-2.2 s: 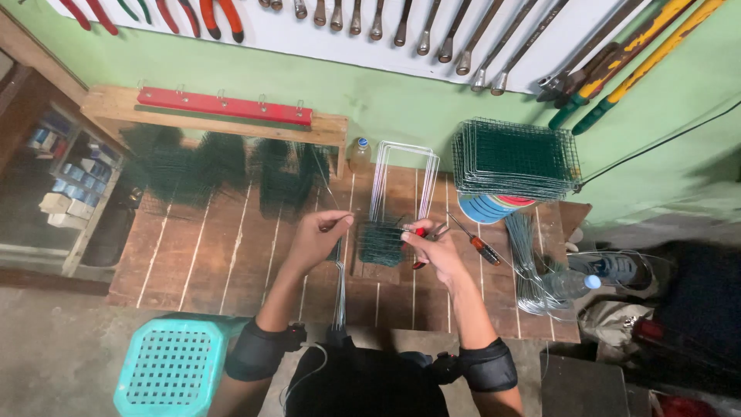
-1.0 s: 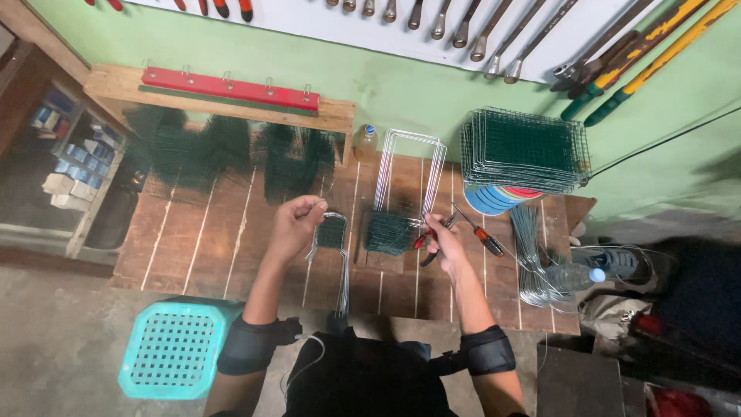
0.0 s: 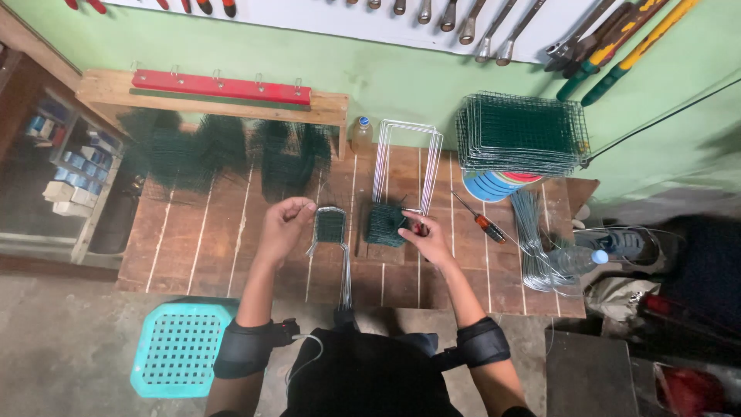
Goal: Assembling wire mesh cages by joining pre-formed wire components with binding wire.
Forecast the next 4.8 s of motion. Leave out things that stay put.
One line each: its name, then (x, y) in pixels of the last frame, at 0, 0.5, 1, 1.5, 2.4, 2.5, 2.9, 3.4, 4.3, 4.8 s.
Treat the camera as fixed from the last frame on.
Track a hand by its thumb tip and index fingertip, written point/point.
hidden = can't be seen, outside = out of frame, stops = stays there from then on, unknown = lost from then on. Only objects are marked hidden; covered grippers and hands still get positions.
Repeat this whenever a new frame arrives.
red and black pliers: (420, 229) (409, 231) (416, 223) (421, 217) (429, 203) (428, 203) (428, 205) (433, 213) (433, 214) (431, 225)
bent silver wire frame with long tail: (311, 200) (308, 201) (303, 201) (294, 200) (293, 202) (292, 203) stops
left hand: (312, 207)/(316, 207) (308, 208)/(311, 208) (304, 208)/(307, 208) (295, 208)/(298, 207) (294, 209)/(296, 208) (293, 210)/(296, 208) (291, 211)/(293, 210) (292, 213)/(294, 211) (288, 214)/(291, 214) (286, 213)/(288, 213)
right hand: (400, 233)/(402, 213) (392, 245)/(392, 214) (399, 247)/(407, 198) (406, 239)/(410, 199) (409, 235)/(412, 186) (408, 235)/(410, 185) (408, 241)/(415, 180) (411, 225)/(418, 201) (421, 215)/(422, 219) (419, 219)/(416, 220)

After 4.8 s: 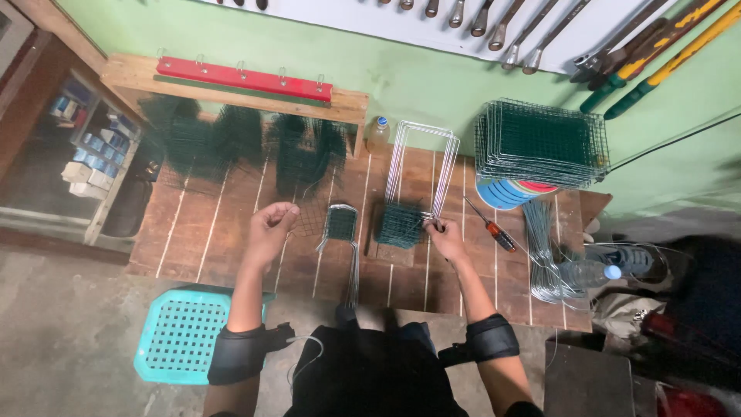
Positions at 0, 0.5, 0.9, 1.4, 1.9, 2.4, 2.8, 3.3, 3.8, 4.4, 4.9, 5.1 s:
red and black pliers: (439, 229) (436, 242) (434, 239) (424, 242) (430, 241) (428, 236) (428, 232) (429, 234) (434, 241) (465, 222) (436, 196) (444, 186)
bent silver wire frame with long tail: (296, 204) (295, 205) (296, 204) (292, 206) (292, 206) (290, 205) (287, 206) (288, 204) (286, 204) (297, 177) (337, 151) (371, 146)
small green wire mesh piece: hidden hidden hidden hidden hidden hidden hidden hidden hidden (435, 231) (421, 168) (425, 150)
left hand: (295, 211)/(297, 211) (294, 212)/(296, 211) (297, 213)/(298, 212) (291, 214)/(293, 213) (291, 214)/(292, 213) (288, 214)/(290, 213) (284, 216)/(286, 215) (285, 213)/(287, 212) (282, 212)/(286, 211) (296, 196)/(297, 193) (343, 161)/(344, 156) (364, 155)/(367, 148)
right hand: (426, 223)/(423, 224) (415, 222)/(423, 232) (412, 220)/(417, 224) (412, 221)/(413, 224) (411, 222)/(419, 228) (415, 212)/(414, 212) (412, 209)/(412, 212) (411, 211)/(412, 216) (413, 224)/(418, 227) (450, 201)/(448, 198) (415, 193)/(412, 179) (429, 178)/(426, 183)

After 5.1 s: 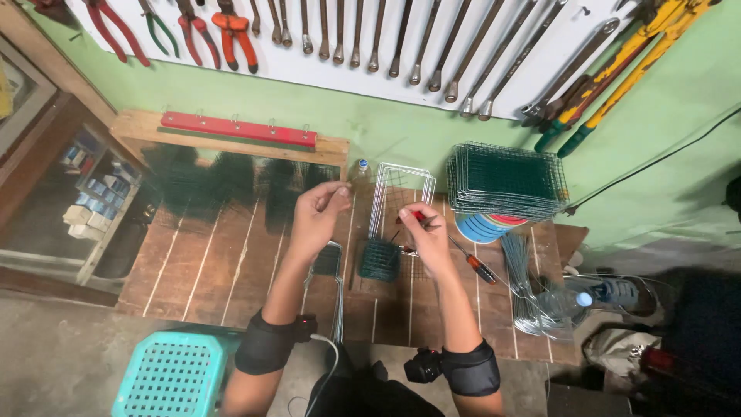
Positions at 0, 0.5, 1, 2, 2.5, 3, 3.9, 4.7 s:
red and black pliers: (418, 220) (427, 251) (455, 261) (423, 245) (436, 274) (448, 243) (413, 276) (410, 280)
bent silver wire frame with long tail: (351, 185) (400, 200) (413, 230) (382, 234) (371, 213) (399, 206) (370, 181) (348, 184)
small green wire mesh piece: (399, 189) (407, 200) (421, 240) (386, 234) (376, 217) (401, 206) (375, 189) (355, 192)
left hand: (344, 193)/(348, 188) (361, 202)/(370, 186) (380, 234)/(392, 228) (350, 244)/(369, 240) (349, 229)/(346, 212) (386, 223)/(385, 203) (357, 206)/(351, 189) (341, 212)/(334, 196)
right hand: (403, 213)/(401, 218) (430, 229)/(427, 232) (437, 258)/(437, 264) (406, 225)/(406, 224) (434, 241)/(428, 239) (431, 225)/(424, 226) (391, 257)/(397, 260) (397, 263)/(404, 258)

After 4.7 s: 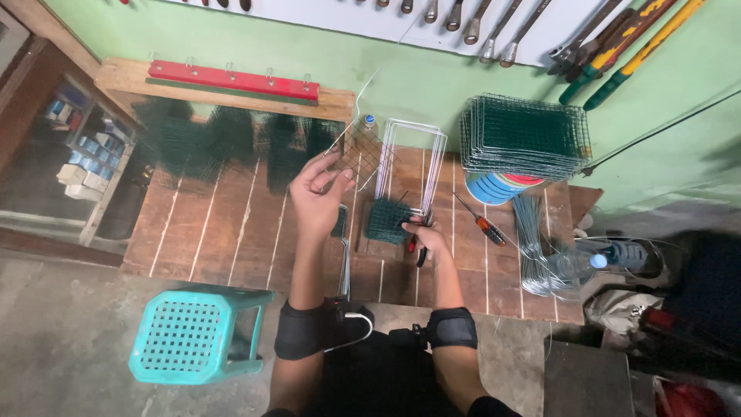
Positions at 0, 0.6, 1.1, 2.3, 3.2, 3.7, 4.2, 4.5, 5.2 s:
red and black pliers: (418, 242) (422, 237) (422, 221) (437, 203) (453, 196) (457, 196) (455, 195) (458, 199) (464, 205)
bent silver wire frame with long tail: (357, 141) (340, 144) (336, 145) (409, 160) (413, 158) (415, 155) (414, 158) (412, 159) (408, 165)
small green wire mesh piece: (364, 151) (351, 153) (347, 155) (410, 170) (410, 164) (412, 160) (411, 161) (408, 166) (405, 171)
left hand: (349, 173)/(340, 155) (331, 172)/(321, 152) (328, 175)/(318, 155) (387, 189)/(382, 164) (388, 182)/(384, 153) (402, 191)/(392, 152) (404, 198)/(397, 151) (403, 204)/(392, 150) (399, 210)/(389, 154)
right hand: (404, 225)/(411, 220) (400, 239)/(413, 219) (401, 237)/(415, 206) (443, 184)/(432, 184) (441, 179)/(439, 180) (440, 181)/(440, 180) (441, 182)/(441, 179) (444, 190)/(441, 185) (441, 200)/(437, 186)

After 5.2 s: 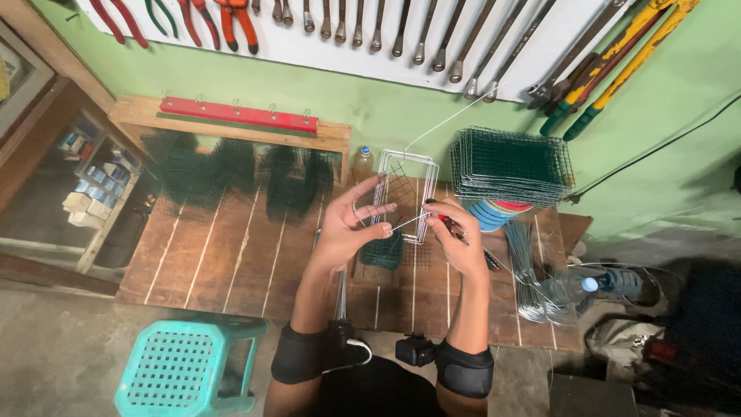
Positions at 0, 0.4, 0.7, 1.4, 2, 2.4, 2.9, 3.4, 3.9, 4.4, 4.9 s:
red and black pliers: (449, 226) (441, 224) (439, 224) (431, 217) (424, 221) (414, 212) (397, 213) (397, 210) (413, 199) (400, 218) (384, 223)
bent silver wire frame with long tail: (396, 189) (391, 192) (388, 193) (381, 183) (371, 182) (355, 179) (338, 177) (339, 181) (347, 181) (335, 189) (319, 188)
small green wire mesh piece: (394, 195) (390, 196) (387, 198) (381, 189) (370, 188) (355, 183) (338, 182) (337, 186) (346, 185) (333, 193) (318, 193)
left hand: (387, 229)/(379, 178) (384, 231)/(375, 178) (380, 230)/(371, 179) (375, 220)/(366, 172) (360, 217)/(355, 169) (350, 216)/(344, 163) (332, 215)/(325, 159) (330, 221)/(327, 164) (338, 222)/(338, 164) (323, 229)/(324, 171) (312, 226)/(306, 169)
right hand: (428, 221)/(424, 209) (423, 224)/(421, 210) (422, 224)/(420, 213) (411, 212)/(409, 199) (400, 212)/(397, 197) (394, 208)/(390, 198) (375, 211)/(372, 194) (376, 211)/(371, 200) (394, 212)/(382, 201) (377, 215)/(377, 201) (367, 210)/(361, 205)

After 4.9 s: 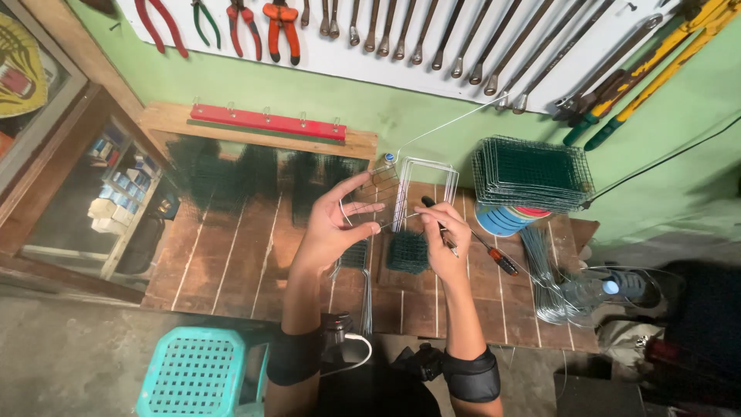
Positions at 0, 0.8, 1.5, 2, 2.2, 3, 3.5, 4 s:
red and black pliers: (441, 227) (441, 238) (445, 241) (425, 242) (424, 257) (416, 237) (416, 230) (413, 223)
right hand: (424, 214)/(417, 209) (421, 220)/(415, 215) (424, 224)/(418, 219) (421, 225)/(415, 219) (422, 232)/(412, 230) (419, 225)/(418, 246) (417, 224)/(415, 240) (415, 221)/(412, 238)

